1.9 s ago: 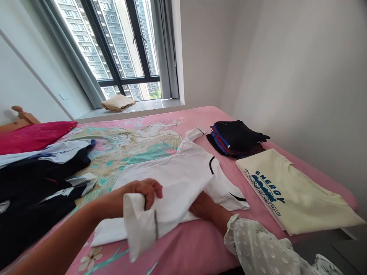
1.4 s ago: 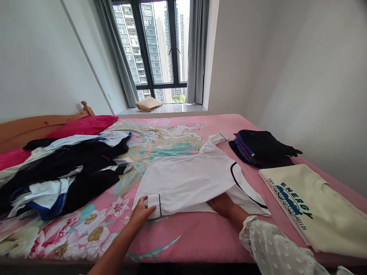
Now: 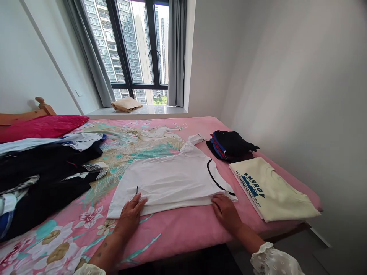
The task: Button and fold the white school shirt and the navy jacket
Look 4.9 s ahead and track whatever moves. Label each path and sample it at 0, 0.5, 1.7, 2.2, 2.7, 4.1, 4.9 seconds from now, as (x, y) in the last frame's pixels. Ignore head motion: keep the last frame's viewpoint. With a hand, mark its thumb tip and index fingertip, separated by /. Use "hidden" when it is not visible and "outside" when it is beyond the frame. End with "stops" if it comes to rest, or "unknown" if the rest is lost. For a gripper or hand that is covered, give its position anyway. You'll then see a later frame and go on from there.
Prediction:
left hand: (138, 207)/(146, 199) (136, 208)/(141, 196) (177, 187)/(181, 183) (187, 184)/(183, 175) (151, 204)/(162, 195) (165, 202)/(175, 193) (130, 210)/(141, 202)
right hand: (214, 204)/(211, 198) (219, 197)/(214, 198) (198, 197)/(195, 190) (216, 204)/(219, 191) (222, 194)/(215, 189) (192, 193)/(183, 191) (185, 196)/(184, 186)

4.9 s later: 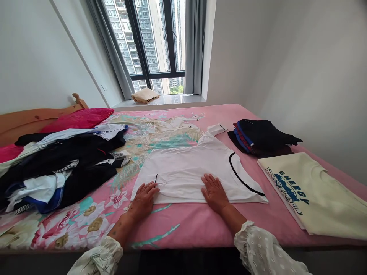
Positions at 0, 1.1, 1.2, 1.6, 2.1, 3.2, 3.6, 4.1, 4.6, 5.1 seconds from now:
left hand: (149, 197)/(159, 190) (152, 187)/(160, 183) (152, 187)/(160, 183) (157, 192)/(161, 186) (176, 186)/(171, 174) (176, 184)/(170, 173) (176, 184)/(171, 173) (176, 184)/(171, 174) (137, 203)/(150, 192) (146, 196)/(157, 188)
right hand: (203, 188)/(202, 178) (228, 199)/(219, 192) (228, 195)/(221, 192) (221, 195)/(214, 192) (208, 185)/(208, 174) (253, 187)/(245, 183) (256, 183)/(258, 190) (263, 201)/(249, 189) (260, 204)/(243, 196) (255, 198)/(241, 191)

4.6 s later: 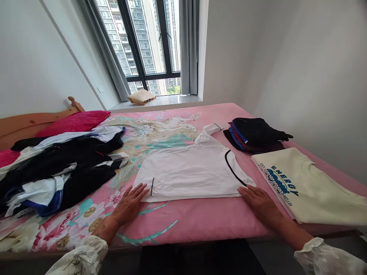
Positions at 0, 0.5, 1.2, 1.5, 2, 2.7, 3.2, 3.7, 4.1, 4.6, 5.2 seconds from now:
white long-sleeved school shirt with dark trim: (186, 171) (185, 170) (190, 197) (190, 199) (188, 193) (187, 190) (189, 190) (190, 193) (191, 190) (188, 191) (184, 186)
left hand: (137, 202)/(149, 191) (145, 195)/(155, 187) (125, 242)/(140, 222) (160, 235)/(173, 217) (161, 222)/(151, 203) (178, 210)/(177, 195) (180, 208)/(175, 192) (201, 201)/(207, 194) (216, 202)/(215, 187) (197, 205)/(195, 187) (159, 169)/(157, 162)
right hand: (253, 198)/(238, 191) (249, 192)/(236, 187) (274, 229)/(254, 216) (223, 222)/(214, 209) (205, 216)/(203, 200) (196, 208)/(196, 194) (217, 202)/(218, 186) (271, 206)/(268, 211) (268, 206)/(263, 202) (231, 218)/(229, 200) (200, 169)/(200, 161)

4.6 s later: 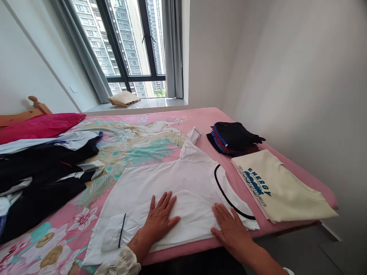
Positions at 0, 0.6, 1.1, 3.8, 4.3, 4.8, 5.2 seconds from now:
white long-sleeved school shirt with dark trim: (169, 202) (167, 196) (169, 190) (179, 195) (178, 196) (173, 203) (172, 208)
left hand: (178, 217)/(177, 197) (140, 179)/(138, 172) (137, 174)/(133, 167) unknown
right hand: (212, 228)/(211, 207) (183, 176)/(183, 168) (187, 136)/(197, 137) (212, 168)/(213, 162) (215, 168)/(216, 162) (202, 166)/(200, 163) (199, 176)/(201, 169)

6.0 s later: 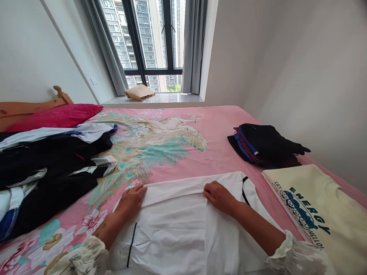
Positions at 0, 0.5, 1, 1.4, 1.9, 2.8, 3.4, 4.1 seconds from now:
white long-sleeved school shirt with dark trim: (188, 222) (187, 218) (188, 212) (194, 205) (192, 203) (200, 202) (201, 204) (199, 206)
left hand: (143, 194)/(150, 188) (146, 195)/(151, 183) (208, 184)/(217, 178) (224, 192)/(221, 177) (228, 200)/(225, 181) (233, 181)/(234, 171) (231, 180)/(235, 177) (241, 186)/(239, 174)
right hand: (205, 192)/(205, 196) (218, 185)/(218, 189) (254, 190)/(246, 190) (235, 198)/(225, 188) (247, 176)/(245, 168) (252, 192)/(248, 187) (265, 192)/(270, 196) (251, 185)/(245, 176)

